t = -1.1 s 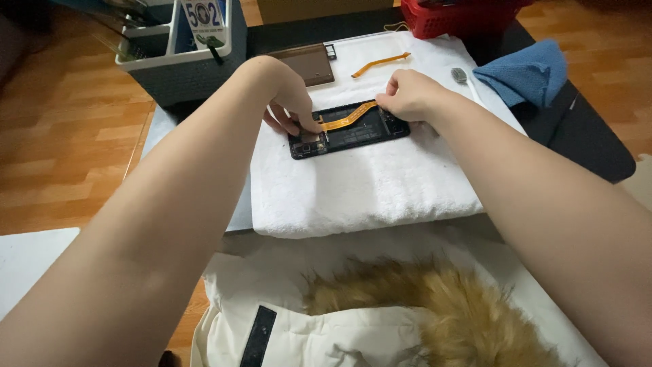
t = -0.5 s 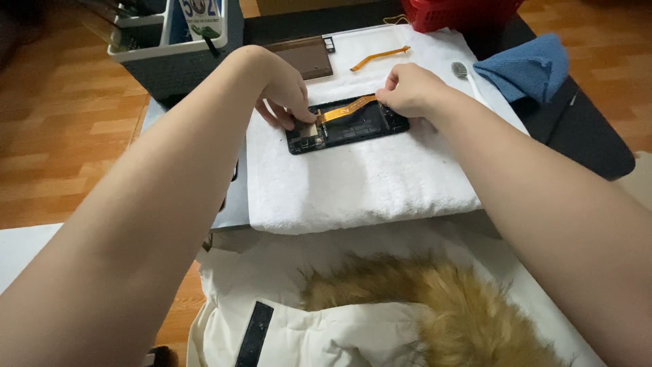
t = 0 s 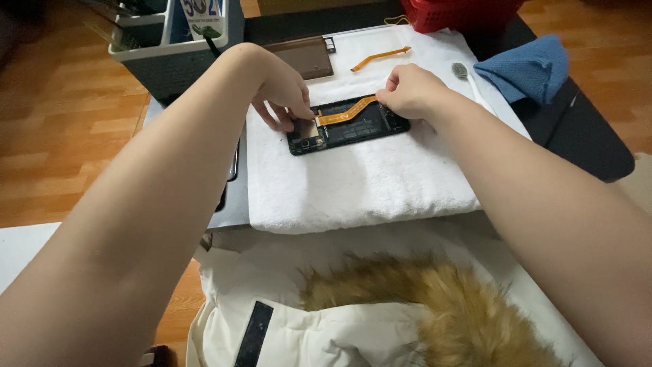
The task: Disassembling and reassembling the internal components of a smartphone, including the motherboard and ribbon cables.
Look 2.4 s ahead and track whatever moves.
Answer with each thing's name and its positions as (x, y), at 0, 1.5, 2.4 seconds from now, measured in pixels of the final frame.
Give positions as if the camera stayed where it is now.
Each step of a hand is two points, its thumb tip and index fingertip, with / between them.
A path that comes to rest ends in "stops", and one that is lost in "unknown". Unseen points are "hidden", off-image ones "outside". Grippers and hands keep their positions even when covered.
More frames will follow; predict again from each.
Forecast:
wide orange ribbon cable: (348, 114) (358, 106) (360, 103)
right hand: (381, 95)/(390, 98) (313, 144)/(312, 136) (306, 139)/(307, 119)

